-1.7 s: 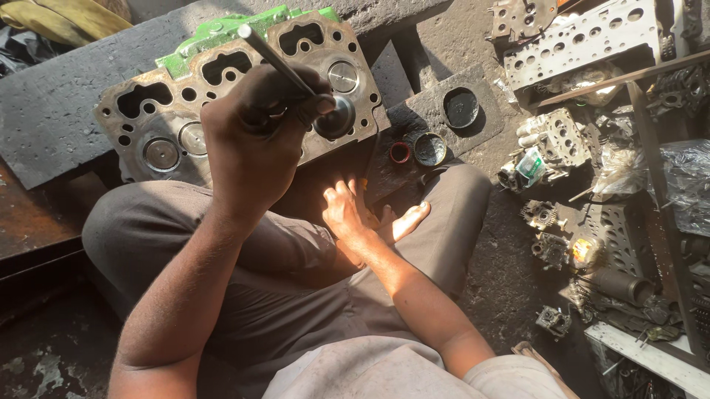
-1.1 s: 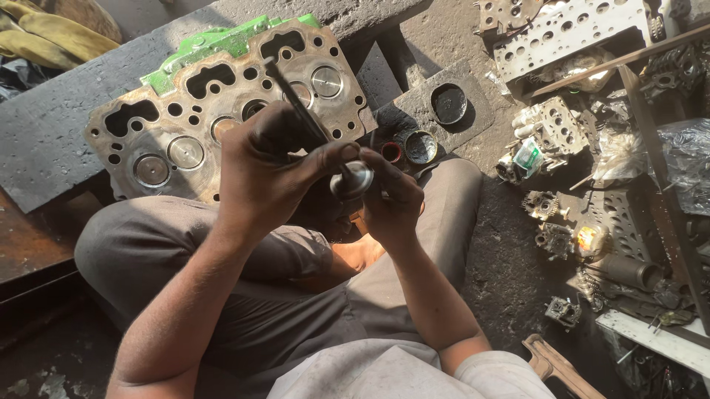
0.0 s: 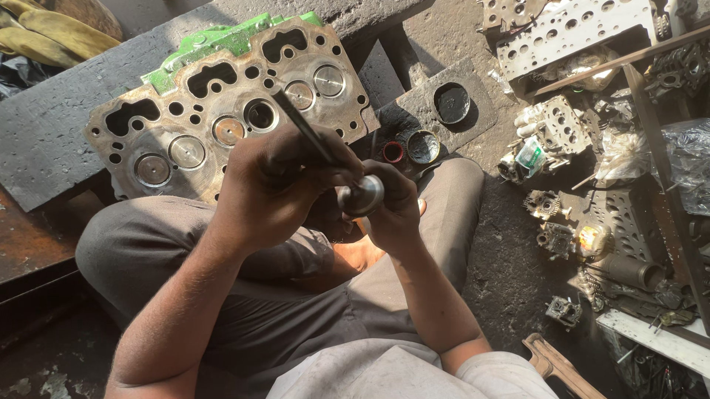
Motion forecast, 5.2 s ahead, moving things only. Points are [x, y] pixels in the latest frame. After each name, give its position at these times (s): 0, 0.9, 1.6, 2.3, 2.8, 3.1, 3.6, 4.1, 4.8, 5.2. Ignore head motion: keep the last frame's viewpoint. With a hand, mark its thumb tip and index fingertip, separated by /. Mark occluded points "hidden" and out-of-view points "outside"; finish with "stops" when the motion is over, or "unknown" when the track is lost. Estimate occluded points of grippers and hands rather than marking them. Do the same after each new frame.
metal engine valve: [325, 151] [261, 94] [275, 96] [334, 149] [447, 26] [305, 92] [285, 93] [266, 93] [268, 111] [265, 113]
left hand: [340, 173]/[347, 162] [272, 101]/[259, 95] [255, 81]/[260, 85] [320, 157]/[321, 132] [227, 88]/[209, 74] [1, 2]/outside outside outside [15, 6]/outside [34, 11]/outside
right hand: [361, 195]/[358, 168] [336, 208]/[334, 200] [322, 186]/[361, 123] [361, 131]/[353, 80] [434, 41]/[532, 18] [285, 96]/[314, 68] [258, 102]/[265, 74] [228, 108]/[231, 52] [238, 129]/[223, 73] [238, 140]/[238, 84]

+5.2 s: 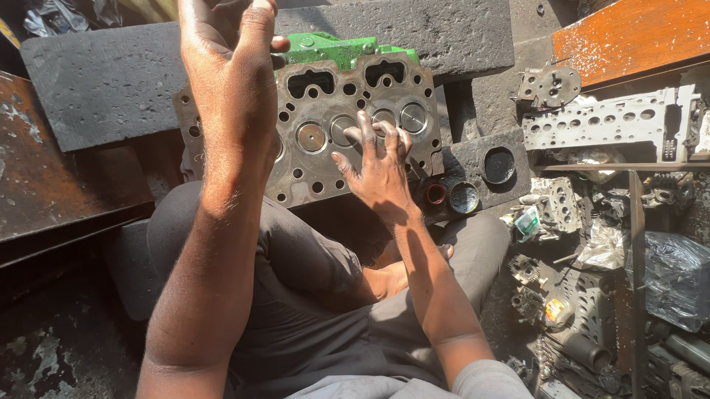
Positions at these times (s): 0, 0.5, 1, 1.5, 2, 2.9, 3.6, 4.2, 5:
valve lapping stick with orange suction cup: [417, 206] [417, 206] [419, 220] [420, 234] [377, 151] [360, 135] [364, 135] [368, 134] [371, 132]
left hand: [263, 5]/outside [295, 18]/outside [314, 48]/[290, 16] [334, 65]/[310, 32] [322, 61]/[300, 29] [343, 57]/[338, 40] [372, 70]/[370, 15] [366, 15]/outside [307, 15]/[301, 14]
right hand: [335, 157]/[362, 109] [364, 235]/[369, 226] [402, 223]/[411, 216] [407, 232]/[415, 223] [365, 164]/[362, 152] [345, 156]/[352, 112] [372, 108]/[367, 71] [389, 117]/[364, 97] [363, 136]/[381, 109]

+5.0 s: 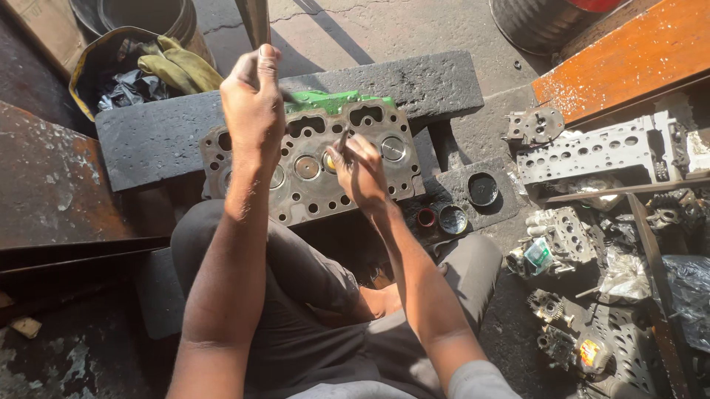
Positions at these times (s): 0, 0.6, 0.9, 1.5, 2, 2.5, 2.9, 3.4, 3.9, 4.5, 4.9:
metal engine valve: [332, 162] [367, 115] [317, 98] [339, 99] [352, 103] [351, 105] [352, 108] [377, 126] [425, 186] [419, 194] [416, 195]
valve lapping stick with orange suction cup: [341, 145] [458, 142] [449, 182] [400, 225] [400, 225] [400, 225] [400, 225] [400, 225] hidden hidden hidden
left hand: [276, 56]/[277, 59] [353, 119]/[371, 102] [304, 79]/[317, 83] [357, 105]/[356, 105] [370, 108]/[365, 117] [370, 110]/[365, 117] [372, 113]/[365, 121] [400, 142]/[400, 131] [433, 212]/[447, 199] [430, 209]/[443, 205] [431, 208]/[445, 206]
right hand: [331, 146]/[345, 125] [462, 131]/[438, 133] [415, 190]/[416, 200] [433, 233]/[438, 229] [453, 242]/[462, 226] [450, 242]/[459, 228] [446, 244]/[457, 229] [457, 252]/[447, 208] [411, 256]/[471, 221] [422, 253]/[454, 218] [423, 240]/[468, 233]

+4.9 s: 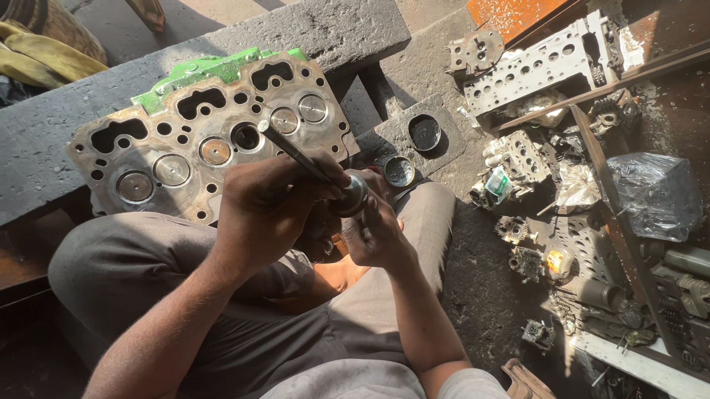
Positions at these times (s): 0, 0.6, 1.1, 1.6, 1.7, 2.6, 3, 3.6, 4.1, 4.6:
metal engine valve: [311, 166] [319, 170] [324, 168] [323, 169] [325, 165] [322, 164] [327, 164] [320, 167] [317, 166] [300, 161]
left hand: [327, 180]/[341, 174] [332, 188]/[340, 178] [339, 190]/[345, 177] [339, 188]/[343, 174] [342, 190]/[343, 175] [347, 193]/[337, 177] [347, 194]/[338, 183] [345, 191]/[332, 181] [345, 189]/[329, 183] [334, 178]/[307, 183]
right hand: [347, 211]/[377, 198] [345, 208]/[382, 194] [350, 213]/[357, 198] [350, 218]/[344, 203] [348, 216]/[351, 200] [343, 209]/[371, 191] [345, 218]/[355, 199] [347, 220]/[369, 209] [348, 217]/[357, 183] [347, 205]/[344, 185]

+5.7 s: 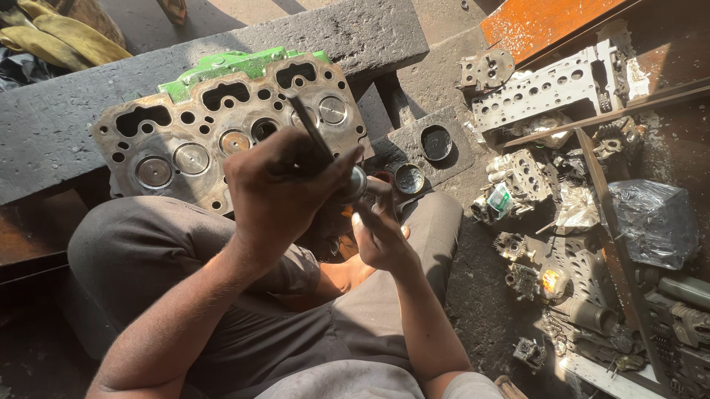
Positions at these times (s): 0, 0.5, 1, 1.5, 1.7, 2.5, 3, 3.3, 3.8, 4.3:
metal engine valve: [322, 146] [248, 83] [237, 78] [233, 75] [244, 75] [256, 76] [262, 77] [266, 78] [282, 81] [347, 141]
left hand: [351, 152]/[321, 164] [284, 89]/[276, 85] [256, 77]/[261, 72] [265, 84]/[249, 58] [277, 88]/[261, 61] [288, 92]/[276, 68] [294, 93]/[283, 71] [297, 95]/[288, 73] [311, 102]/[302, 79] [361, 173]/[363, 148]
right hand: [359, 213]/[357, 197] [353, 200]/[358, 156] [358, 208]/[352, 167] [389, 211]/[382, 184] [395, 209]/[392, 190] [392, 212]/[388, 200] [392, 212]/[389, 201] [392, 212]/[390, 198] [396, 210]/[390, 188] [400, 237]/[414, 177]

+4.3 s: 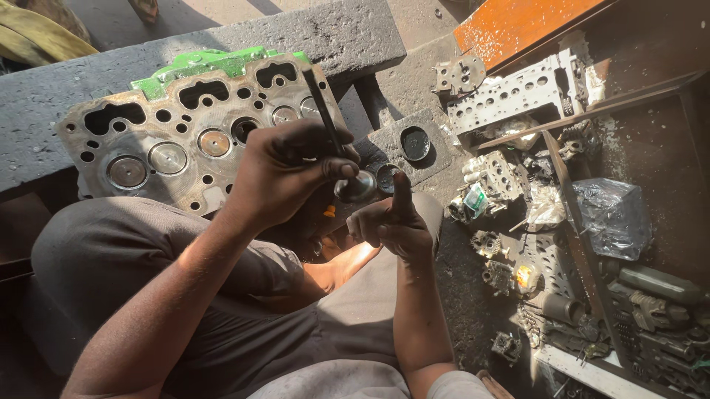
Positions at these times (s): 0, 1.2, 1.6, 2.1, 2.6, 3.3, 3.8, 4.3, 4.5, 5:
metal engine valve: [333, 135] [325, 136] [318, 136] [319, 133] [328, 141] [332, 140] [317, 132] [315, 139] [312, 133] [301, 126]
left hand: [347, 166]/[348, 142] [337, 165]/[332, 154] [321, 155]/[333, 146] [325, 158]/[335, 145] [331, 161]/[340, 150] [342, 162]/[339, 148] [341, 158]/[324, 152] [338, 153]/[313, 152] [336, 150]/[311, 153] [330, 139]/[311, 149]
right hand: [384, 230]/[398, 170] [379, 222]/[358, 169] [365, 211]/[355, 169] [346, 219]/[350, 181] [354, 215]/[373, 160] [350, 209]/[367, 164] [349, 202]/[350, 170] [343, 200]/[356, 173] [348, 200]/[346, 171] [343, 207]/[360, 177]

